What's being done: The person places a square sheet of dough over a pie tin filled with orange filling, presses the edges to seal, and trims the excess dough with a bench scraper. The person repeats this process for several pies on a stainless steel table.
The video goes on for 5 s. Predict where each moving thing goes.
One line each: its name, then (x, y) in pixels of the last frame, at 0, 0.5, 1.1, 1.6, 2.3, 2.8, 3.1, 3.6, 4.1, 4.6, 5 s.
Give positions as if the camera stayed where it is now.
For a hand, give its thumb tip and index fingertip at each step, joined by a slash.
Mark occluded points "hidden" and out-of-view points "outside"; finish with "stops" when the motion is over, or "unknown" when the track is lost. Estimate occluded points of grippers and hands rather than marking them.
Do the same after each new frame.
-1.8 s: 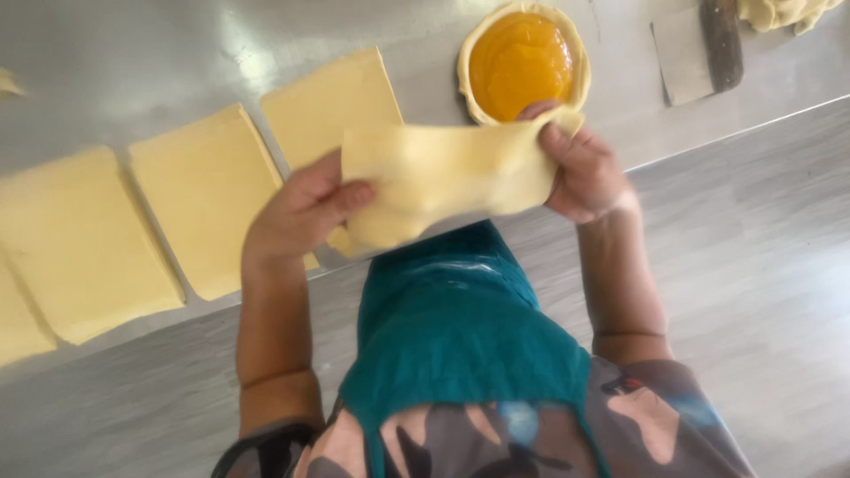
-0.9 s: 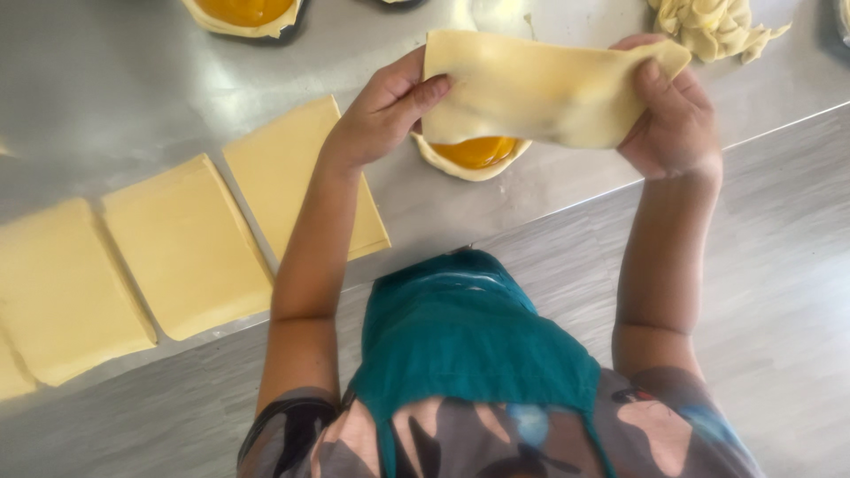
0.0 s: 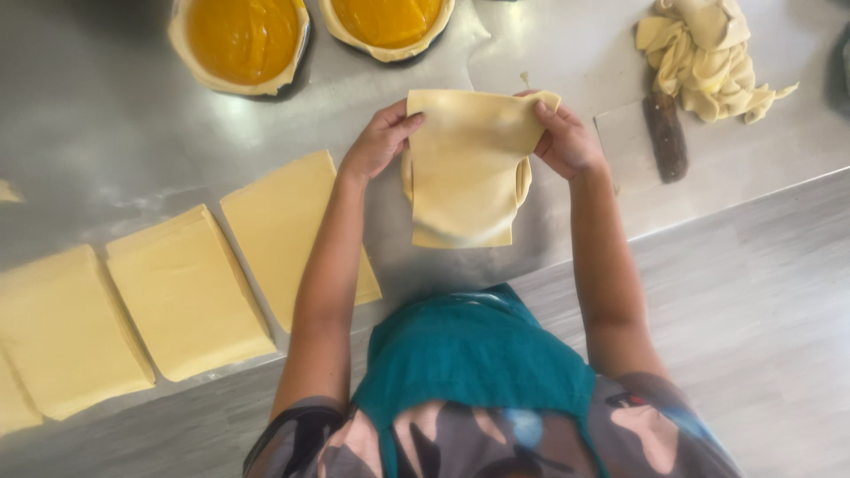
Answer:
left hand: (421, 115)/(435, 106) (427, 99)/(433, 90) (421, 216)/(409, 214) (413, 225)/(407, 227) (411, 162)/(399, 162) (414, 187)/(408, 185) (418, 189)/(411, 188) (422, 189)/(405, 176) (415, 191)/(416, 171) (451, 198)/(429, 163) (470, 183)/(461, 146)
right hand: (541, 100)/(517, 98) (526, 82)/(511, 79) (510, 211)/(513, 211) (521, 224)/(519, 224) (519, 155)/(537, 151) (522, 182)/(526, 179) (511, 183)/(521, 183) (511, 182)/(520, 176) (518, 170)/(524, 152) (480, 190)/(501, 152) (477, 173)/(485, 139)

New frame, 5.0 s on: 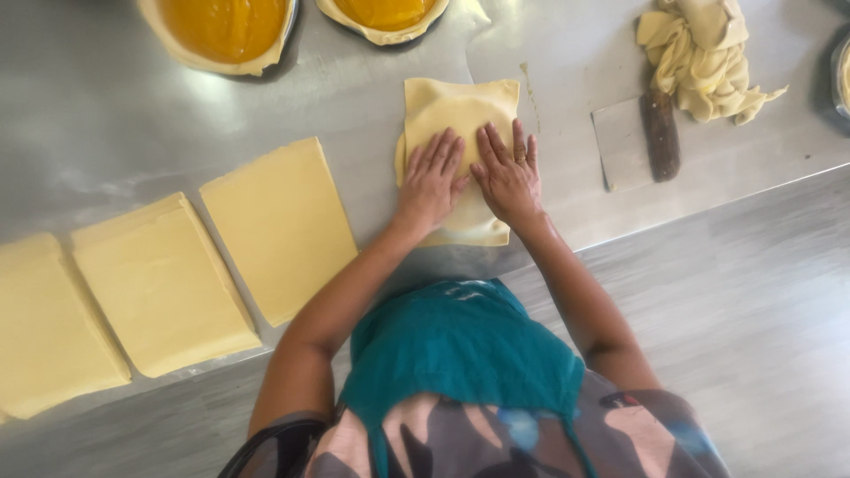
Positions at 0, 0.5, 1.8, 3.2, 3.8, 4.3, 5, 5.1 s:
left hand: (467, 176)/(459, 137) (461, 156)/(461, 122) (452, 229)/(430, 184) (482, 208)/(487, 195) (405, 184)/(404, 170) (403, 176)/(401, 162) (406, 197)/(402, 181) (408, 196)/(405, 180)
right hand: (474, 166)/(483, 131) (473, 151)/(474, 115) (472, 229)/(487, 188) (505, 204)/(509, 195) (515, 174)/(513, 165) (514, 173)/(513, 170) (506, 144)/(501, 139) (501, 141)/(500, 138)

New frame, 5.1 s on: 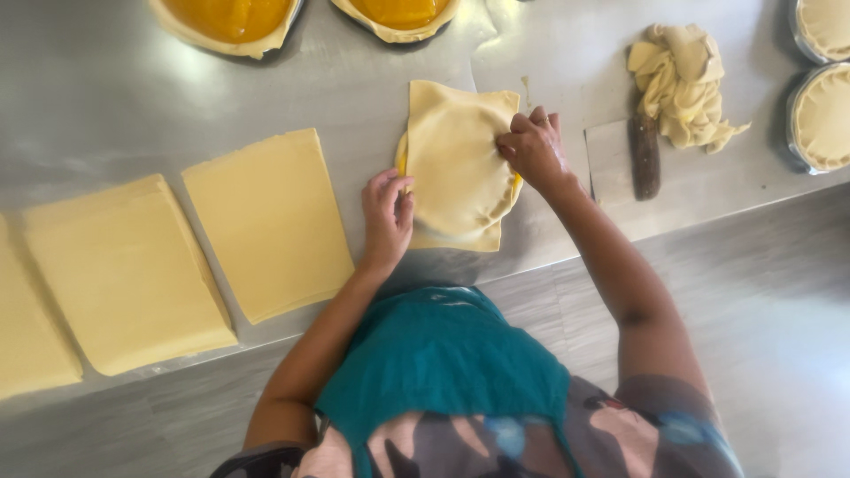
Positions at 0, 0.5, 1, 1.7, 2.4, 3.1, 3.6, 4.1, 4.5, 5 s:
left hand: (411, 195)/(409, 178) (401, 200)/(393, 182) (392, 201)/(384, 179) (387, 168)/(392, 161) (385, 174)/(390, 162) (407, 201)/(394, 204) stops
right hand: (501, 147)/(501, 144) (495, 133)/(489, 129) (479, 125)/(473, 118) (448, 121)/(463, 125) (417, 135)/(425, 131) (414, 158)/(416, 153) (408, 168)/(407, 166) (418, 182)/(414, 173) (412, 185)/(409, 180) (418, 203)/(418, 198)

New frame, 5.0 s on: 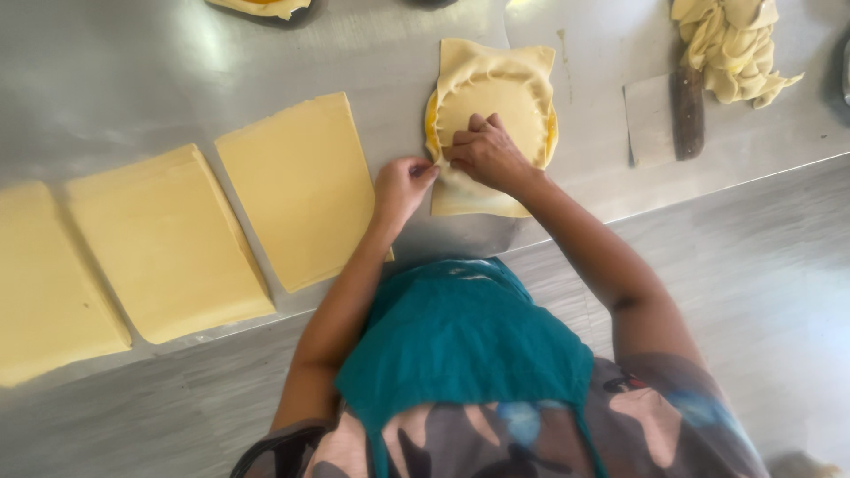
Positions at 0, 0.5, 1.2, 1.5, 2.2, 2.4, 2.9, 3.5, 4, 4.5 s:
left hand: (439, 170)/(430, 168) (439, 167)/(431, 167) (440, 170)/(431, 166) (441, 170)/(432, 166) (440, 167)/(431, 165) (442, 165)/(432, 165) (440, 165)/(431, 165) (441, 165)/(431, 167) (440, 168)/(432, 171) (505, 214)/(506, 210)
right hand: (453, 166)/(453, 161) (477, 176)/(469, 171) (510, 179)/(521, 175) (498, 175)/(504, 178) (537, 160)/(539, 156) (538, 158)/(539, 155) (542, 143)/(542, 136) (539, 105)/(538, 98) (524, 85)/(523, 81) (517, 73)/(512, 65)

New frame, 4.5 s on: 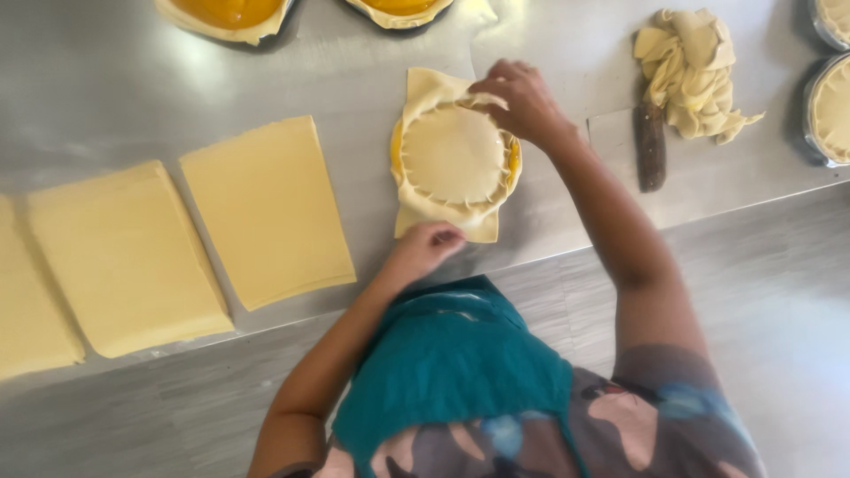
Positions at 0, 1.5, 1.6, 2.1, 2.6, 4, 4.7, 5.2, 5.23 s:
square dough sheet: (453, 155) (439, 174) (446, 172) (489, 121) (523, 82) (583, 122) (630, 133) (627, 127) (621, 129)
pie tin with orange filling: (456, 158) (442, 176) (449, 175) (491, 124) (525, 86) (584, 124) (635, 134) (629, 129) (623, 131)
bench scraper with wooden handle: (628, 151) (534, 215) (529, 217) (601, 176) (709, 127) (708, 111) (737, 90) (753, 65) (763, 66)
left hand: (463, 242)/(466, 238) (453, 227)/(432, 207) (458, 230)/(438, 208) (483, 202)/(470, 177) (489, 162)/(491, 141) (536, 143)/(544, 122) (585, 126)/(603, 110) (578, 116)/(596, 108) (573, 115)/(590, 109)
right hand: (478, 105)/(472, 98) (560, 229)/(565, 212) (556, 230)/(560, 213) (621, 192)/(638, 177) (710, 148)/(735, 128) (723, 115)/(752, 94) (748, 106)/(775, 74) (783, 74)/(790, 54) (787, 83)/(797, 62)

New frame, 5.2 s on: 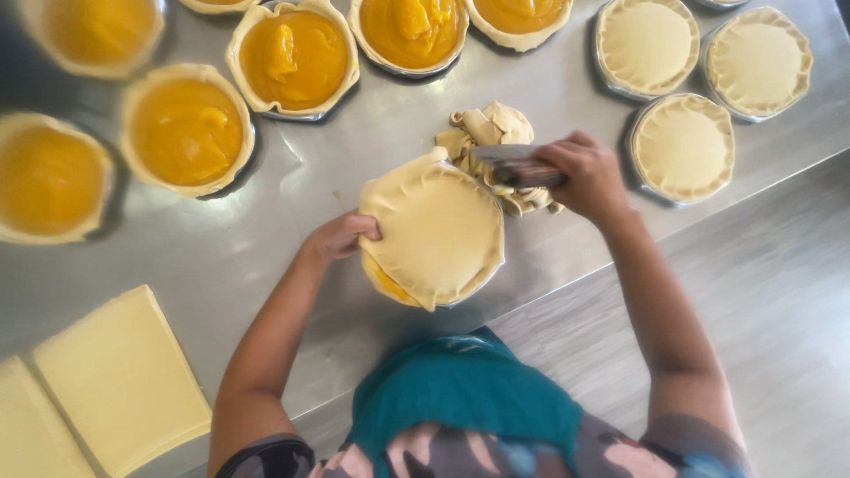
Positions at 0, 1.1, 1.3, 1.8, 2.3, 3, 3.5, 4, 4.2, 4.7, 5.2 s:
square dough sheet: (432, 231) (385, 195) (385, 182) (371, 178) (371, 184) (391, 226) (408, 252) (401, 254) (401, 251) (390, 239) (395, 251)
pie tin with orange filling: (432, 234) (383, 197) (384, 186) (369, 181) (369, 185) (389, 226) (408, 251) (400, 252) (401, 250) (390, 237) (394, 250)
bench scraper with wooden handle: (514, 165) (469, 257) (469, 257) (451, 254) (459, 245) (475, 234) (469, 231) (510, 208) (486, 247) (483, 233) (481, 220)
left hand: (375, 232)/(400, 218) (282, 120)/(348, 148) (307, 238)/(358, 204) (333, 226)/(347, 204) (328, 228)/(346, 204) (336, 248)/(353, 233) (355, 246)/(371, 230) (356, 227)/(377, 220) (357, 220)/(377, 215) (349, 211)/(372, 204) (354, 217)/(374, 219)
right hand: (540, 175)/(532, 161) (457, 224)/(428, 203) (441, 223)/(427, 201) (469, 296)/(452, 260) (483, 263)/(491, 247) (487, 248)/(494, 236) (486, 237)/(493, 220) (513, 218)/(525, 199) (501, 253)/(508, 236) (489, 235)/(501, 225) (486, 226)/(493, 216)

